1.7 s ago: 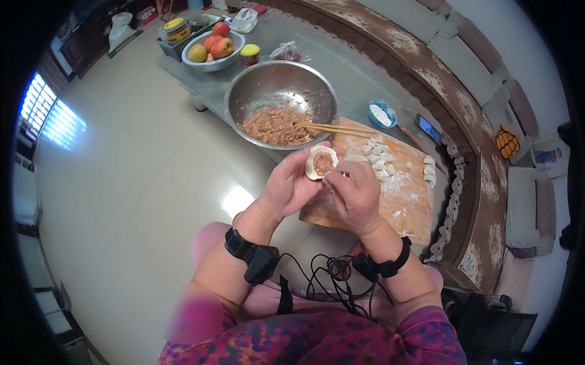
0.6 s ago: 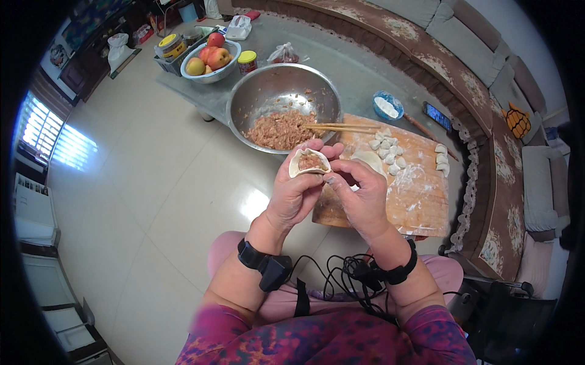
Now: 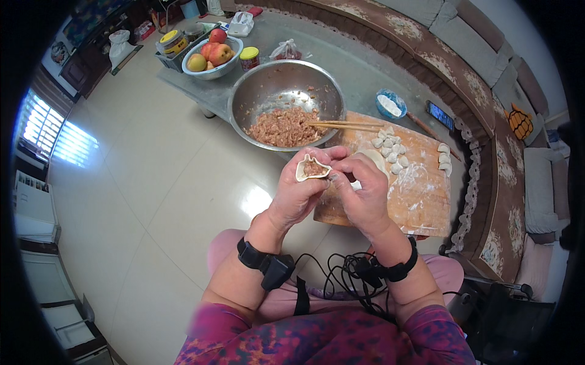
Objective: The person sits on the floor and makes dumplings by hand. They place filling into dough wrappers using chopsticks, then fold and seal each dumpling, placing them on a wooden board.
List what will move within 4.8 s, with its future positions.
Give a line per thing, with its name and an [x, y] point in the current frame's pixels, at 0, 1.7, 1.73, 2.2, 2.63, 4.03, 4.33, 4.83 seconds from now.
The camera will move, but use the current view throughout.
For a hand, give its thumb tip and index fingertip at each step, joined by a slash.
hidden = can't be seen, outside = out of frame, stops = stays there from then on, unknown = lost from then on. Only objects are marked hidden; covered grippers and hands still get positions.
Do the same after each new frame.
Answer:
meat-filled dumpling: [313, 169] [324, 170] [326, 169] [329, 165] [327, 168] [327, 173] stops
left hand: [327, 185]/[328, 157] [332, 178]/[338, 150] [332, 178]/[339, 150] [334, 175]/[340, 149] [328, 176]/[329, 155] [336, 184]/[340, 154] stops

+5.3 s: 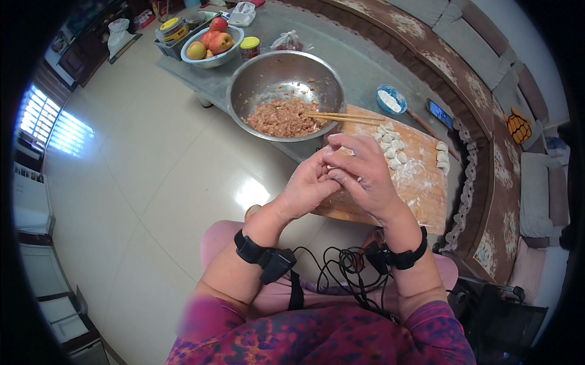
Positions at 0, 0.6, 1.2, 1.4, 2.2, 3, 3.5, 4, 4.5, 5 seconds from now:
meat-filled dumpling: [331, 170] [335, 171] [333, 164] [335, 163] [345, 161] [379, 163] [445, 178] [442, 168] [443, 176] [443, 176]
dumpling wrapper / dumpling: hidden hidden hidden hidden hidden hidden [418, 150] [418, 150] [397, 152] [358, 165]
left hand: [340, 182]/[346, 148] [349, 181]/[347, 134] [354, 173]/[352, 129] [358, 173]/[355, 130] [338, 146]/[366, 132] [415, 153]/[422, 140] [438, 171]/[436, 158] [428, 159]/[426, 151] [389, 152]/[384, 142] [350, 148]/[362, 153]
right hand: [339, 172]/[336, 164] [344, 172]/[344, 160] [359, 168]/[362, 157] [363, 166]/[367, 160] [378, 163]/[380, 159] [426, 173]/[434, 153] [469, 177]/[470, 169] [467, 166]/[466, 159] [406, 166]/[407, 157] [376, 171]/[373, 163]

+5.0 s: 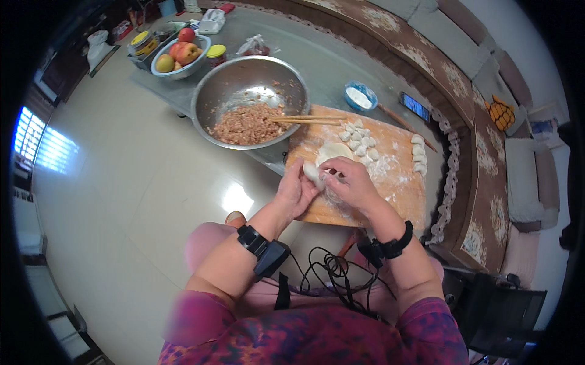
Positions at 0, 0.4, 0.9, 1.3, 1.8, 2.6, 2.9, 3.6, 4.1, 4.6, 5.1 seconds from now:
dumpling wrapper / dumpling: [313, 173] [257, 169] [183, 167] [190, 160] [187, 158] [190, 161] [185, 163] [197, 162] [240, 173] [269, 178] [262, 179]
pair of wooden chopsticks: [308, 120] [303, 122] [303, 107] [304, 116] [302, 129] [284, 169] [289, 159] [314, 139] [283, 127] stops
left hand: [302, 157]/[316, 161] [238, 159]/[259, 135] [162, 165]/[172, 149] [172, 156]/[175, 147] [172, 151]/[171, 145] [154, 158]/[181, 145] [146, 159]/[175, 146] [156, 152]/[187, 143] [192, 149]/[236, 147] [267, 194]/[274, 164] [272, 192]/[270, 148]
right hand: [328, 179]/[325, 172] [288, 116]/[291, 116] [257, 102]/[266, 105] [264, 101]/[271, 109] [294, 115]/[295, 122] [232, 193]/[236, 191] [233, 189]/[237, 186] [269, 151]/[268, 156] [265, 200]/[259, 183] [280, 184]/[280, 176] [278, 187]/[268, 171]

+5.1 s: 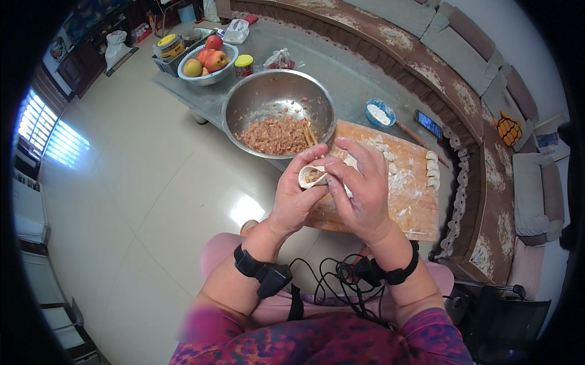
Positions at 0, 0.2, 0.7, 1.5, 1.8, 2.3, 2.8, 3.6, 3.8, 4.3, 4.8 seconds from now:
dumpling wrapper / dumpling: [314, 176] [312, 177] [320, 169] [326, 151] [327, 153] [326, 155] [326, 156] [332, 159] [327, 160] [329, 162] [332, 165]
left hand: [327, 186]/[324, 148] [324, 186]/[320, 148] [327, 183]/[323, 149] [321, 154]/[323, 131] [329, 158]/[325, 131] [325, 160]/[321, 132] [332, 162]/[327, 134] [337, 172]/[334, 137] [334, 172]/[331, 138] [336, 173]/[336, 141] [339, 175]/[340, 145]
right hand: [335, 181]/[331, 166] [330, 181]/[327, 167] [337, 169]/[339, 156] [341, 170]/[350, 162] [347, 165]/[350, 158] [346, 165]/[352, 155] [344, 165]/[348, 155] [348, 169]/[355, 158] [345, 170]/[347, 160] [349, 167]/[350, 153] [346, 170]/[350, 158]

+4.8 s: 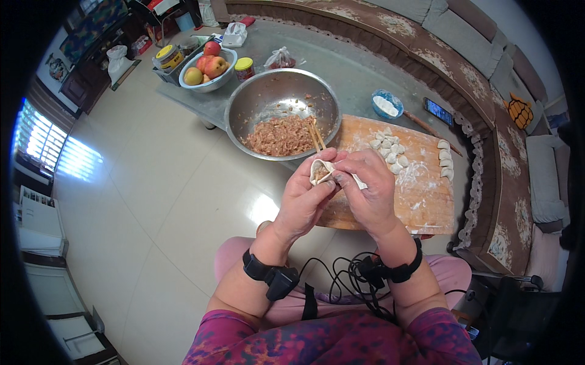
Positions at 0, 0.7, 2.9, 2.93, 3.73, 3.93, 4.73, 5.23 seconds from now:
dumpling wrapper / dumpling: [322, 172] [332, 173] [315, 192] [314, 191] [328, 201] [330, 202] [316, 197] [317, 191]
left hand: [331, 182]/[331, 149] [330, 179]/[334, 156] [313, 194]/[316, 167] [312, 194]/[316, 167] [331, 200]/[331, 165] [331, 201]/[332, 165] [328, 207]/[324, 160] [331, 199]/[322, 154]
right hand: [337, 177]/[339, 165] [342, 179]/[346, 170] [324, 138]/[324, 133] [324, 143]/[323, 138] [328, 192]/[326, 184] [329, 195]/[323, 185] [322, 199]/[319, 185] [336, 194]/[336, 184]

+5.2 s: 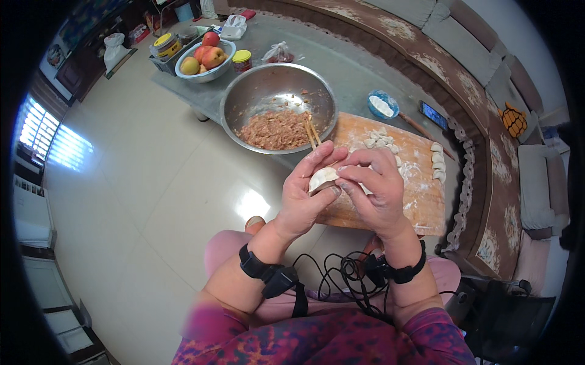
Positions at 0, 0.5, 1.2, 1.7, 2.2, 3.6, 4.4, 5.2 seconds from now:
dumpling wrapper / dumpling: [324, 180] [328, 178] [330, 175] [322, 176] [349, 188] [390, 182] [462, 186] [452, 169]
left hand: [336, 189]/[329, 142] [339, 188]/[333, 144] [335, 182]/[332, 145] [328, 183]/[322, 142] [348, 194]/[350, 178] [392, 194]/[384, 181] [445, 192]/[451, 174] [399, 167]/[398, 155]
right hand: [343, 183]/[344, 173] [345, 178]/[348, 169] [350, 181]/[350, 177] [339, 189]/[341, 176] [345, 192]/[351, 172] [379, 189]/[391, 168] [459, 189]/[463, 180] [449, 175]/[451, 166]

